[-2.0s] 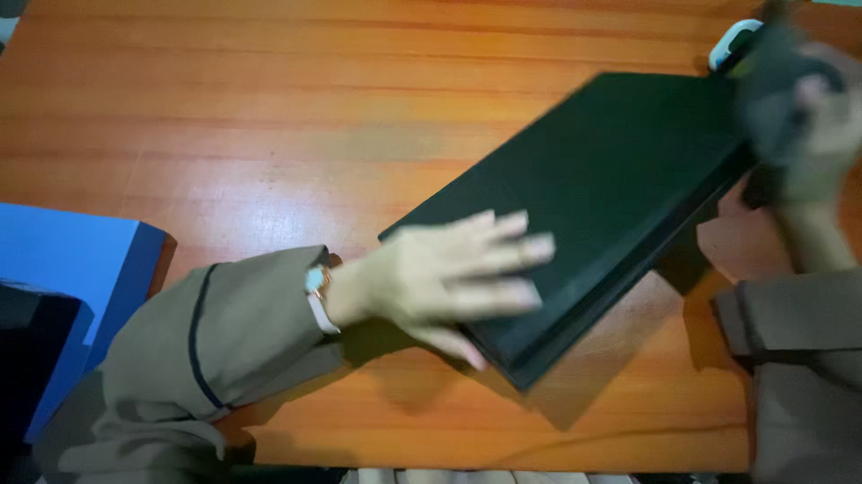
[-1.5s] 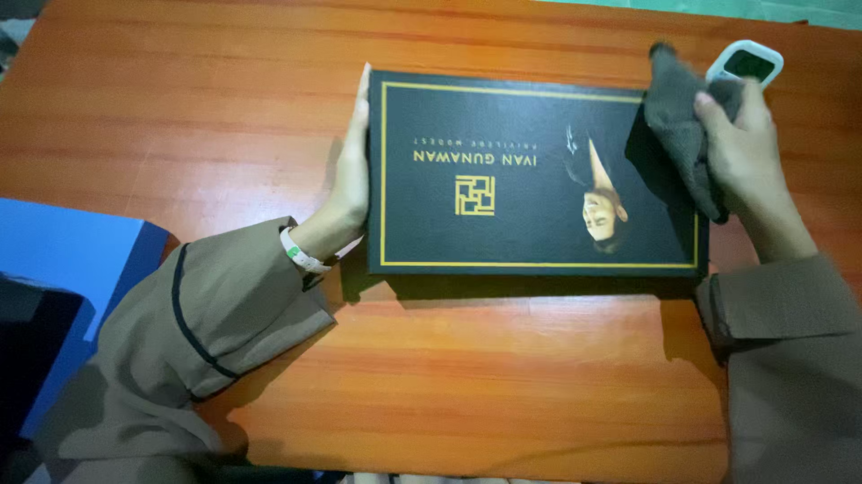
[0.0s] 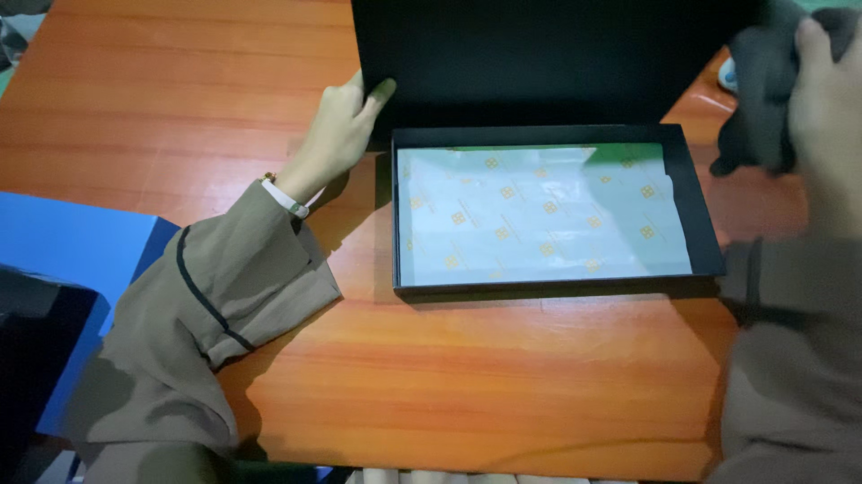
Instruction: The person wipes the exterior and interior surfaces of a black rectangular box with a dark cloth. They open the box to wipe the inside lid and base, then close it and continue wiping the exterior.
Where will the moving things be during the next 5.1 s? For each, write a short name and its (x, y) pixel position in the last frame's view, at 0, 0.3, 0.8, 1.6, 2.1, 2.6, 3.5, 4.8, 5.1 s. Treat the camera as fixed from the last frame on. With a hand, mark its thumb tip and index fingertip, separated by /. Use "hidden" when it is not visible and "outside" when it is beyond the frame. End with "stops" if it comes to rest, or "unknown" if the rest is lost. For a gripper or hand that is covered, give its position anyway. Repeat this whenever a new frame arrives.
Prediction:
black rectangular box with hinged lid: (545, 168) (517, 183) (528, 187) (540, 177) stops
dark gray and yellow cloth: (768, 87) (642, 191) (588, 235) (616, 170) (575, 231) (612, 185) (597, 195) (567, 210) (623, 167)
left hand: (389, 84)/(384, 89) (385, 95)/(363, 130) (387, 134)/(348, 152) (475, 203)/(460, 173) stops
right hand: (809, 37)/(809, 33) (663, 191)/(687, 162) (579, 253)/(572, 191) (586, 188)/(595, 124) (551, 262)/(507, 219) (569, 213)/(561, 150) (557, 221)/(546, 157) (539, 254)/(515, 187) (585, 187)/(591, 130)

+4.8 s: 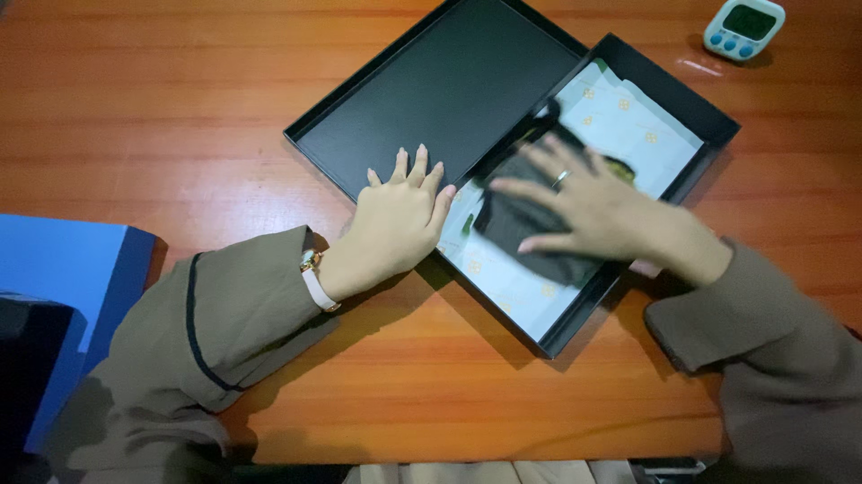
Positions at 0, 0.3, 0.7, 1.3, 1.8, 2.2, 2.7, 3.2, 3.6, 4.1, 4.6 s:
dark gray and yellow cloth: (545, 202) (601, 152) (555, 206) (600, 146) (523, 246) (585, 151) (520, 236) (594, 148) (564, 188) (558, 187) (543, 199)
right hand: (519, 249)/(491, 181) (563, 176)/(566, 115) (521, 243)/(512, 171) (559, 163)/(572, 106) (487, 304)/(458, 230) (547, 176)/(554, 119) (484, 282)/(466, 205) (559, 176)/(564, 118) (519, 218)/(525, 151) (522, 218)/(512, 154) (511, 243)/(503, 171)

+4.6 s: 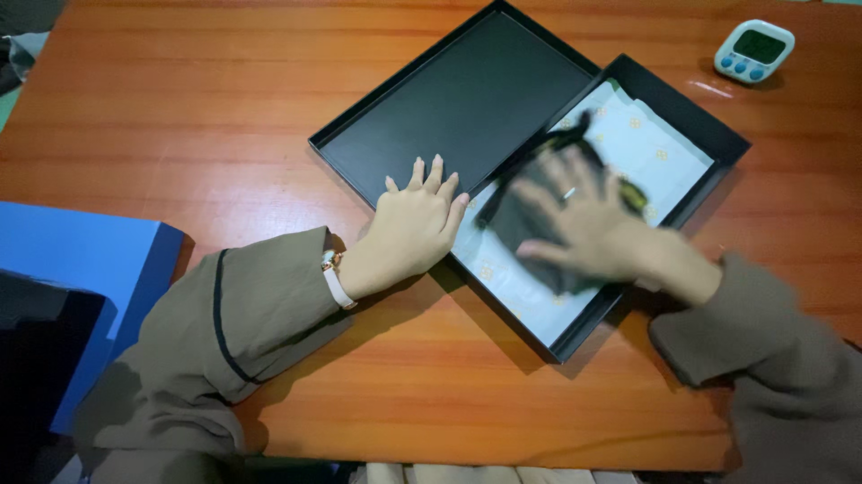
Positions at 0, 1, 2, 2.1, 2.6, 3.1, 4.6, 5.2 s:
black rectangular box with hinged lid: (532, 177) (532, 187) (592, 246) stops
dark gray and yellow cloth: (555, 208) (622, 197) (523, 127) (521, 128) (465, 249) (496, 183) (468, 264) (480, 250)
left hand: (461, 204)/(450, 178) (360, 130)/(366, 91) (439, 169)/(444, 136) (434, 163)/(442, 136) (416, 141)/(437, 136) (418, 142)/(440, 137) (426, 146)/(444, 137) (459, 199)/(461, 170)
right hand: (523, 250)/(516, 181) (644, 204)/(589, 180) (502, 160)/(483, 115) (497, 168)/(480, 116) (463, 321)/(408, 272) (515, 178)/(500, 121) (448, 294)/(424, 223) (516, 231)/(465, 159)

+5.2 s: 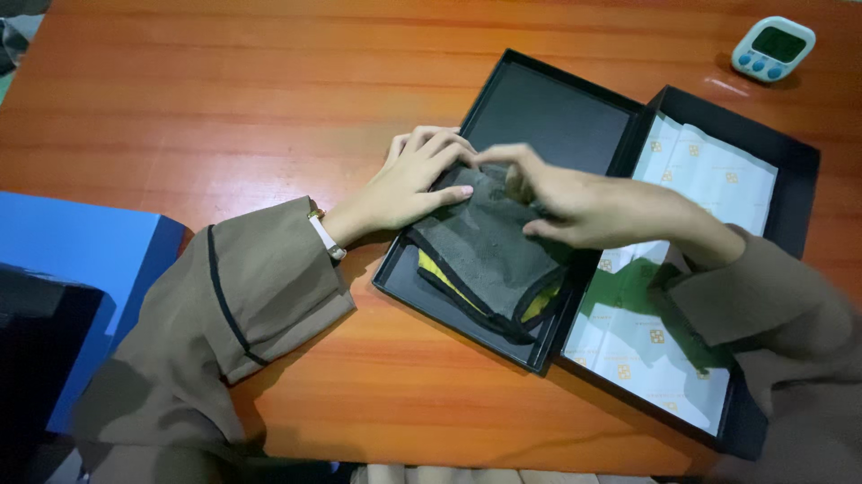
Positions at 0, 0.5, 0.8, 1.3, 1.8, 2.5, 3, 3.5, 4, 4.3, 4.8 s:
dark gray and yellow cloth: (488, 249) (498, 214) (504, 217) (540, 132) (510, 181) (476, 260) (536, 161) (519, 203) (546, 137) (486, 215) (530, 143)
left hand: (468, 196)/(470, 168) (452, 172)/(471, 148) (449, 161)/(469, 133) (451, 158)/(460, 125) (446, 151)/(459, 123) (430, 129)/(447, 105) (436, 133)/(448, 110) (437, 138)/(448, 118) (434, 137)/(446, 121) (431, 137)/(445, 121) (427, 134)/(442, 120)
right hand: (525, 230)/(475, 156) (525, 176)/(522, 139) (481, 286)/(445, 212) (495, 190)/(497, 112) (482, 230)/(463, 168) (459, 313)/(414, 269) (487, 193)/(494, 129) (483, 229)/(482, 166) (502, 167)/(514, 108) (457, 277)/(447, 198) (483, 188)/(482, 121)

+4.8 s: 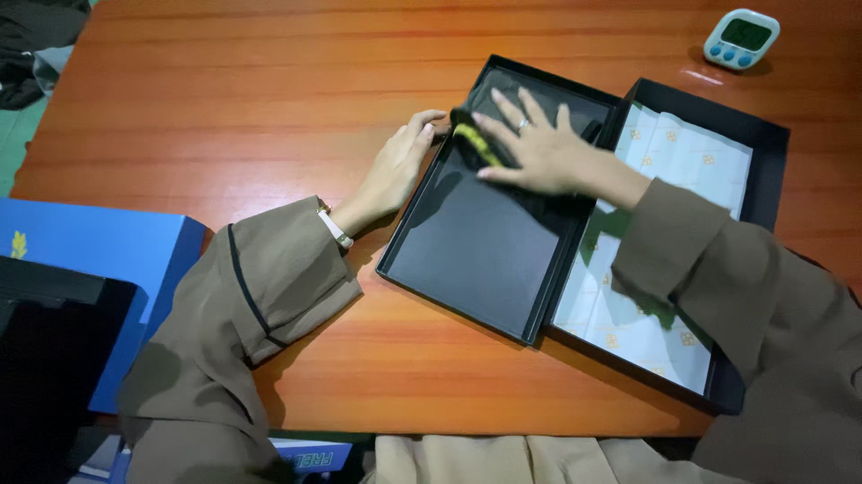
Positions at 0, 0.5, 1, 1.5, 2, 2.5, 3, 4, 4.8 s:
black rectangular box with hinged lid: (587, 225) (588, 223) (590, 222) (587, 229) (581, 223) (546, 205) (499, 181) (466, 156) (457, 165)
dark gray and yellow cloth: (523, 132) (477, 244) (539, 122) (489, 249) (810, 218) (750, 252) (604, 221) (598, 249) (644, 149)
left hand: (424, 127)/(439, 114) (422, 125)/(439, 113) (423, 124)/(440, 111) (437, 142)/(439, 115) (433, 186)/(429, 132) (373, 137)/(402, 101) (453, 144)/(493, 54) (506, 234)/(542, 181) (423, 150)/(409, 85)
right hand: (480, 177)/(477, 114) (454, 301)/(424, 234) (509, 157)/(505, 99) (497, 257)/(439, 231) (830, 241)/(807, 187) (711, 291)/(739, 204) (540, 252)/(584, 172) (579, 303)/(548, 261) (625, 150)/(642, 106)

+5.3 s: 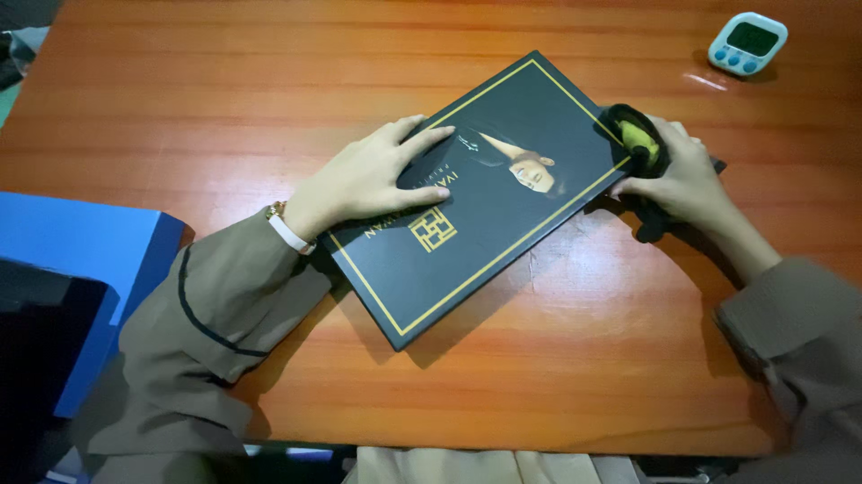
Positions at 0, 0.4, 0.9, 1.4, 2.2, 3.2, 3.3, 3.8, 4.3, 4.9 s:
black rectangular box with hinged lid: (478, 199) (544, 184) (522, 185) (529, 184) (489, 126) (539, 116) (525, 121) (530, 136) (535, 160) (533, 168)
dark gray and yellow cloth: (649, 159) (723, 85) (661, 53) (708, 51) (545, 73) (566, 52) (568, 50) (579, 56) (676, 118) (550, 148)
left hand: (443, 198)/(447, 127) (473, 177)/(478, 137) (503, 434)/(575, 255) (422, 317)/(489, 306) (441, 232)/(449, 45) (503, 237)/(492, 116) (498, 231)/(481, 121) (490, 247)/(491, 132) (464, 267)/(539, 246) (458, 316)/(529, 272)
right hand: (612, 196)/(635, 117) (697, 69)/(701, 59) (634, 7)/outside (671, 26)/outside (488, 138)/(508, 57) unknown

